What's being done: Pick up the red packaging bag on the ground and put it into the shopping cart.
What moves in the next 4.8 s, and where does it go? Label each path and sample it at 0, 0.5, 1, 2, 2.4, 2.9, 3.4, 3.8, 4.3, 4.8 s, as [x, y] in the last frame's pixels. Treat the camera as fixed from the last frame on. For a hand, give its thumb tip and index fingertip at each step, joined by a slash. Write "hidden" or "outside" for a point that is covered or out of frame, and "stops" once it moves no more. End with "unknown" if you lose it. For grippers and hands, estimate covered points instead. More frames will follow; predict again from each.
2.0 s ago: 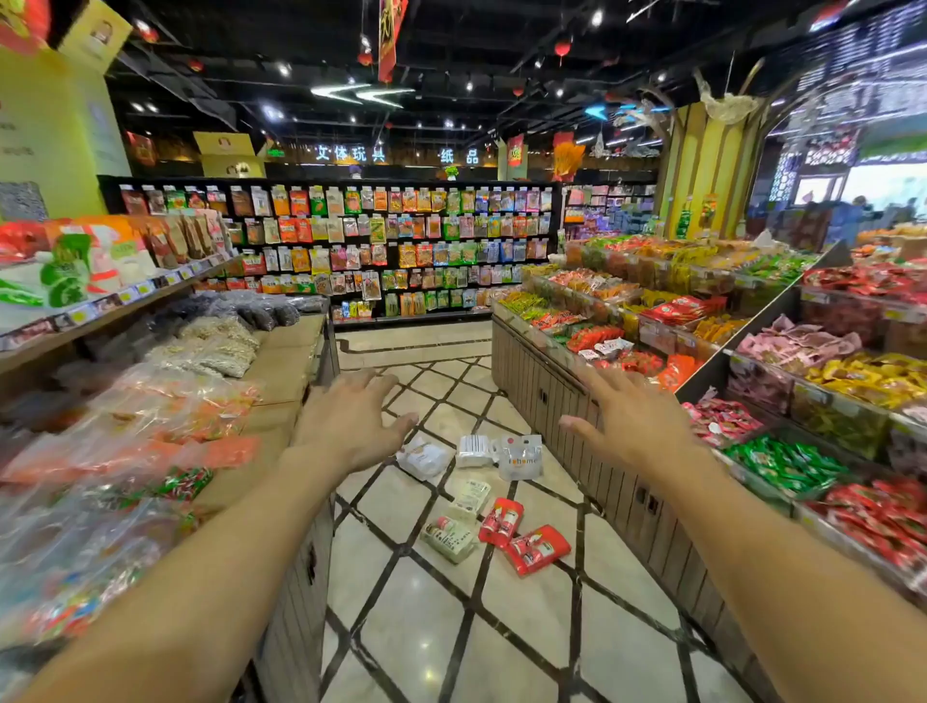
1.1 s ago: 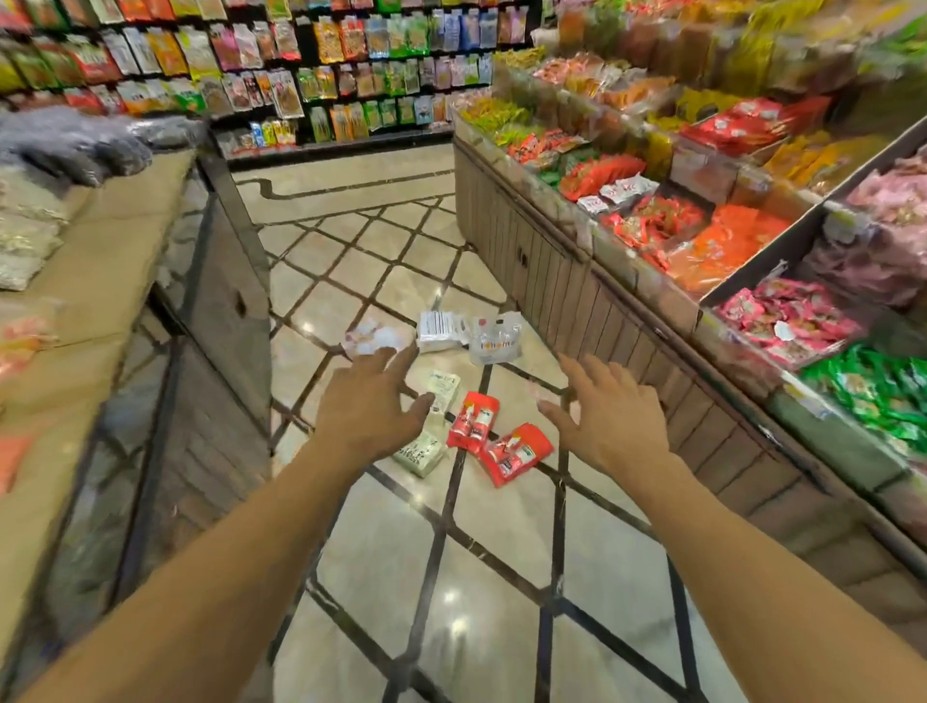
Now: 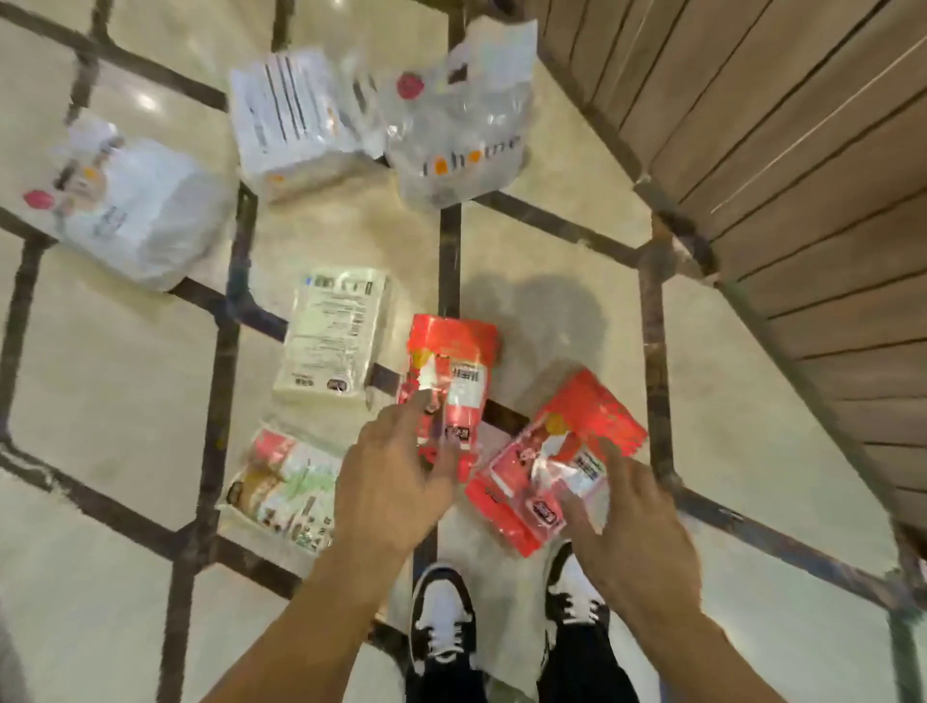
red bag of paper cups: [448, 388] [440, 386] [489, 368] hidden hidden hidden hidden hidden hidden hidden
red bag of paper cups: [555, 459] [558, 460] [705, 409] hidden hidden hidden hidden hidden hidden hidden
left hand: [455, 438]/[431, 400] [459, 415]/[413, 394] [515, 399]/[434, 344] unknown
right hand: [562, 480]/[598, 438] [551, 443]/[604, 461] [701, 371]/[765, 347] unknown

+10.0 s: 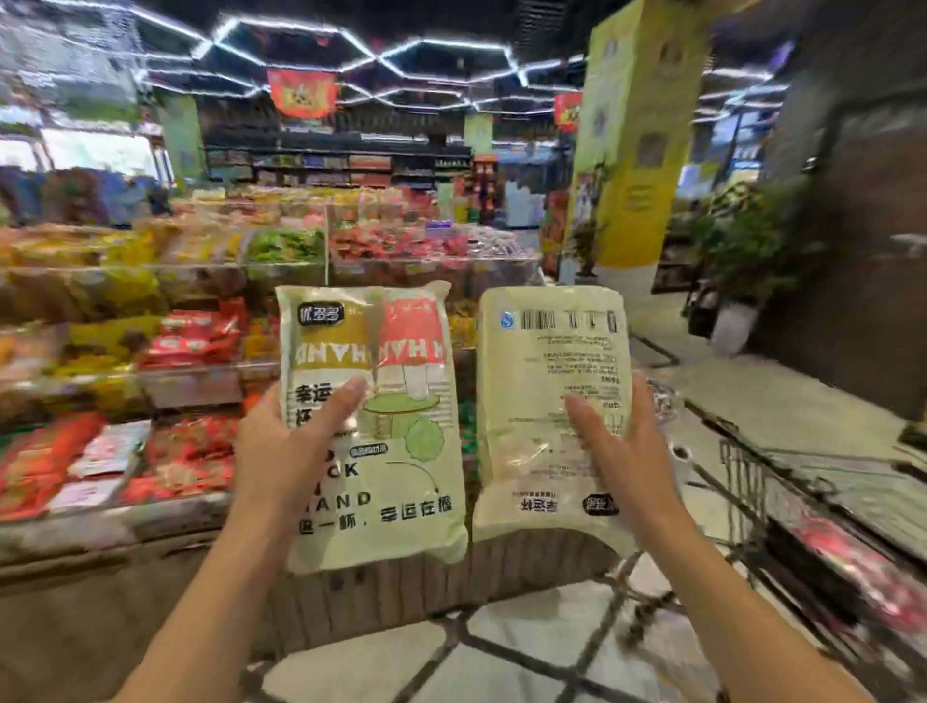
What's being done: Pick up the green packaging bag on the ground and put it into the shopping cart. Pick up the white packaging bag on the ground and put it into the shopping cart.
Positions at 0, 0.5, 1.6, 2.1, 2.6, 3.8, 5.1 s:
pale green bag of paper cups: [374, 425] outside [918, 488] [867, 509] [827, 560] outside hidden
pale green bag of paper cups: [555, 413] outside outside [897, 524] [859, 566] outside hidden
left hand: [362, 381]/[348, 384] [895, 412]/[856, 409] [917, 461]/[850, 478] [855, 484]/[806, 499] [826, 539]/[788, 549] [778, 429]/[735, 402] unknown
right hand: [568, 398]/[593, 365] outside outside [901, 511]/[898, 499] [858, 543]/[872, 537] [797, 420]/[773, 392] outside

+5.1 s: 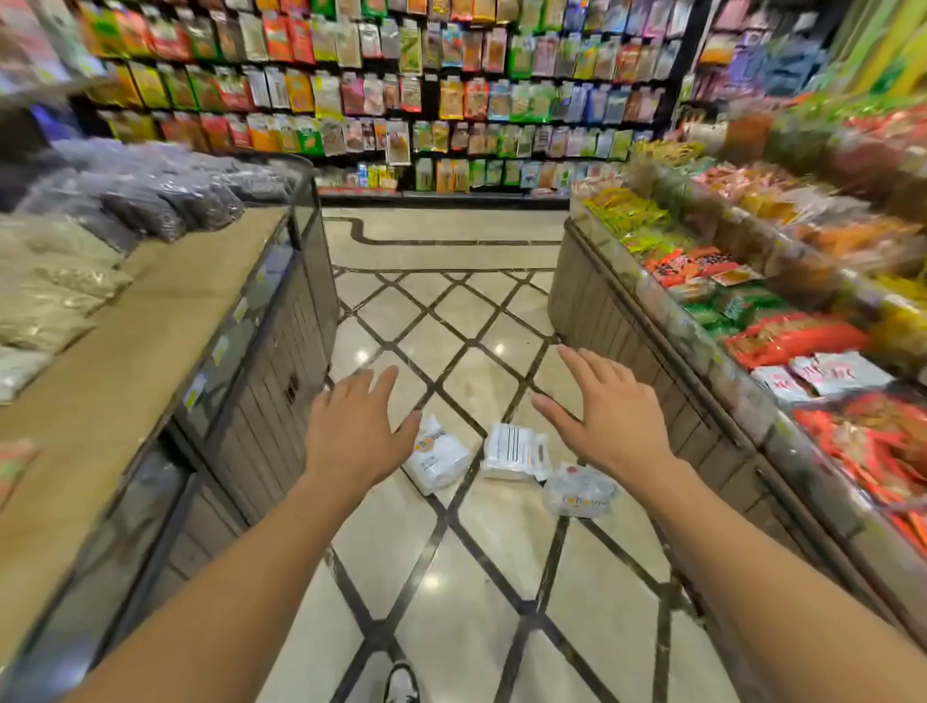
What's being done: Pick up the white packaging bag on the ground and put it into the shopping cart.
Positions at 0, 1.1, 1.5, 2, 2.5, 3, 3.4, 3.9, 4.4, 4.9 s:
white tohome bag of plastic bowls: [436, 455] [436, 455] [436, 455] [428, 452] [427, 436] [443, 301] [498, 196] [664, 182] outside hidden
left hand: [418, 409]/[392, 368] [404, 290]/[389, 290] [418, 372]/[408, 377] [422, 444]/[401, 453] [419, 424]/[405, 438] [434, 293]/[421, 300] [486, 182]/[476, 192] [640, 130]/[645, 157] outside unknown
right hand: [536, 393]/[562, 348] [438, 289]/[452, 286] [443, 376]/[454, 374] [440, 438]/[459, 433] [441, 421]/[450, 423] [462, 293]/[470, 295] [516, 186]/[534, 190] [679, 160]/[720, 172] outside unknown

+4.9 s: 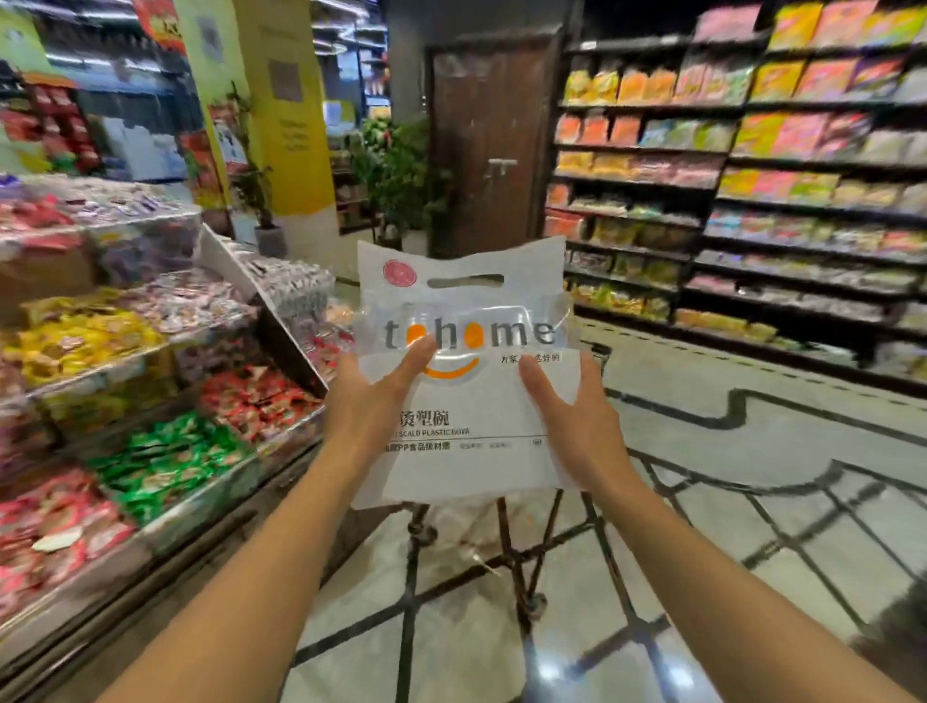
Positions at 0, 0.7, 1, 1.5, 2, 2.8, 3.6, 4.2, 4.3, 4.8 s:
white tohome bag of plastic bowls: [463, 374] [616, 313] [607, 309] [555, 337] [535, 376] [537, 383] hidden hidden hidden hidden
left hand: [430, 336]/[399, 343] [606, 286]/[572, 304] [597, 281]/[570, 308] [540, 328]/[521, 340] [520, 365]/[511, 398] [518, 373]/[495, 386] [470, 401]/[420, 408] unknown
right hand: [528, 357]/[553, 351] [659, 292]/[674, 293] [642, 284]/[649, 287] [571, 314]/[575, 314] [543, 352]/[542, 357] [529, 361]/[525, 365] [479, 340]/[418, 327] outside outside unknown

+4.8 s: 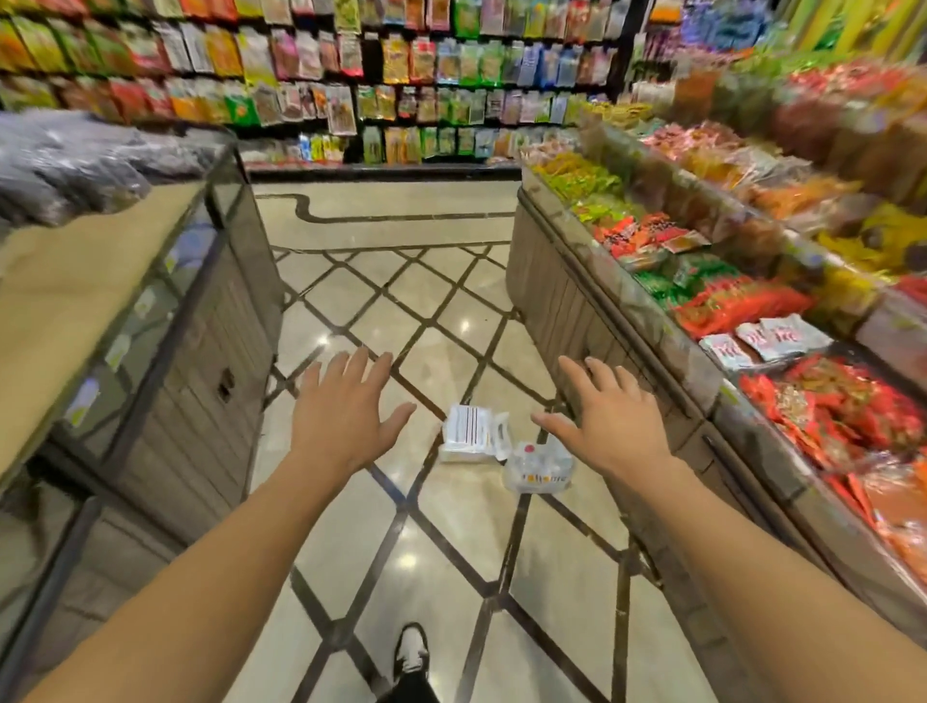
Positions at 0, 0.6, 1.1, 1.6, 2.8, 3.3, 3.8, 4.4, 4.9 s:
white bag with dark printed stripes: [474, 433] [474, 433] [474, 433] [474, 433] [544, 264] [634, 212] [821, 335] hidden hidden
left hand: [412, 400]/[381, 359] [437, 301]/[420, 287] [462, 308]/[448, 309] [461, 400]/[449, 399] [534, 242]/[532, 245] [634, 161]/[648, 176] [838, 221]/[894, 249] unknown
right hand: [535, 410]/[565, 355] [489, 312]/[514, 294] [491, 322]/[510, 320] [484, 403]/[504, 408] [556, 247]/[577, 254] [643, 170]/[688, 195] [830, 230]/outside unknown

